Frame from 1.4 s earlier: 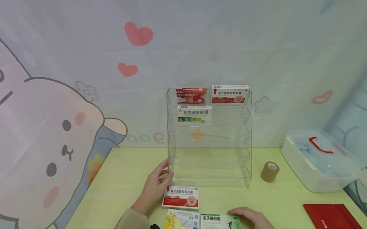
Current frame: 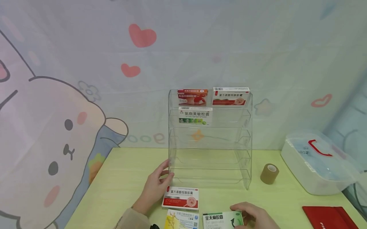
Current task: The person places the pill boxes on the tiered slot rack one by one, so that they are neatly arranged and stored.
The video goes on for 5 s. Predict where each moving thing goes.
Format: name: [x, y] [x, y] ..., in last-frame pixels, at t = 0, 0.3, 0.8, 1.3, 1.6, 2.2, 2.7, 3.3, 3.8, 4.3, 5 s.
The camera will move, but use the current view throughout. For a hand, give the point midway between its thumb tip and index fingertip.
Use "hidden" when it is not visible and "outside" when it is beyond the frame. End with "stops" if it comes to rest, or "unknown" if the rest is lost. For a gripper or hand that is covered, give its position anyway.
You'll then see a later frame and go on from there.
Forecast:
white and dark green pill box: [223, 221] [225, 220] [228, 202] [234, 167] [234, 146] [237, 113] [235, 102] [235, 107] [231, 114] [230, 116] [227, 118]
right hand: [229, 211] [231, 208] [237, 194] [243, 163] [244, 144] [247, 113] [243, 103] [242, 106] [237, 111] [235, 113] [234, 114]

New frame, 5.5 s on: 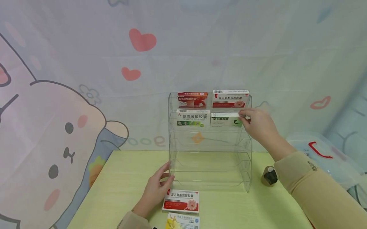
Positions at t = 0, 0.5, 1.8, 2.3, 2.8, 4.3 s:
right hand: [234, 116] [237, 117] [214, 160] [203, 175] [194, 183] [190, 193]

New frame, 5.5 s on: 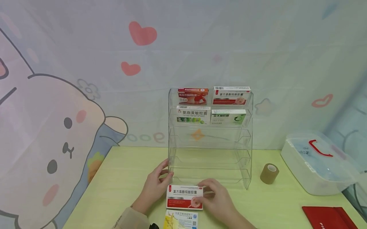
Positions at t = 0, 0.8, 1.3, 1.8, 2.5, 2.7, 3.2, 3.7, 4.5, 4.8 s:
red and white pill box: [185, 197] [197, 173] [205, 143] [203, 133] [199, 132] [197, 132] [194, 136] stops
right hand: [193, 188] [207, 169] [215, 144] [213, 134] [208, 131] [206, 132] [203, 134] [201, 135] [204, 139] [205, 146]

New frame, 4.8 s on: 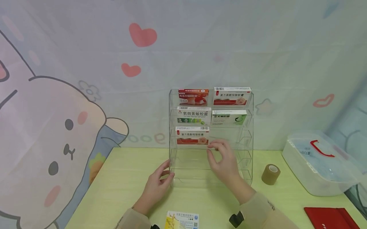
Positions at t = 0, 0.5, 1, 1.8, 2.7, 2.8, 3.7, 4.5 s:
yellow and white pill box: [182, 221] [182, 221] [182, 221] [182, 221] [182, 223] [182, 223] [187, 219] [199, 196]
right hand: [205, 147] [203, 158] [196, 173] [183, 206] [183, 216] [184, 216] [187, 207] [199, 189]

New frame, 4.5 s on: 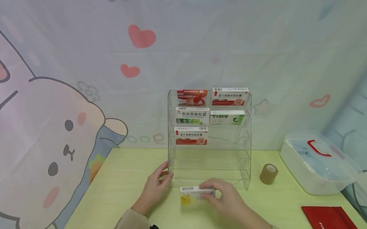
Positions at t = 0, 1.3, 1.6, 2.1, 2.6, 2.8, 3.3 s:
yellow and white pill box: [197, 196] [229, 136] [234, 129] [232, 129] [230, 136] stops
right hand: [198, 188] [229, 135] [233, 128] [231, 128] [228, 134] stops

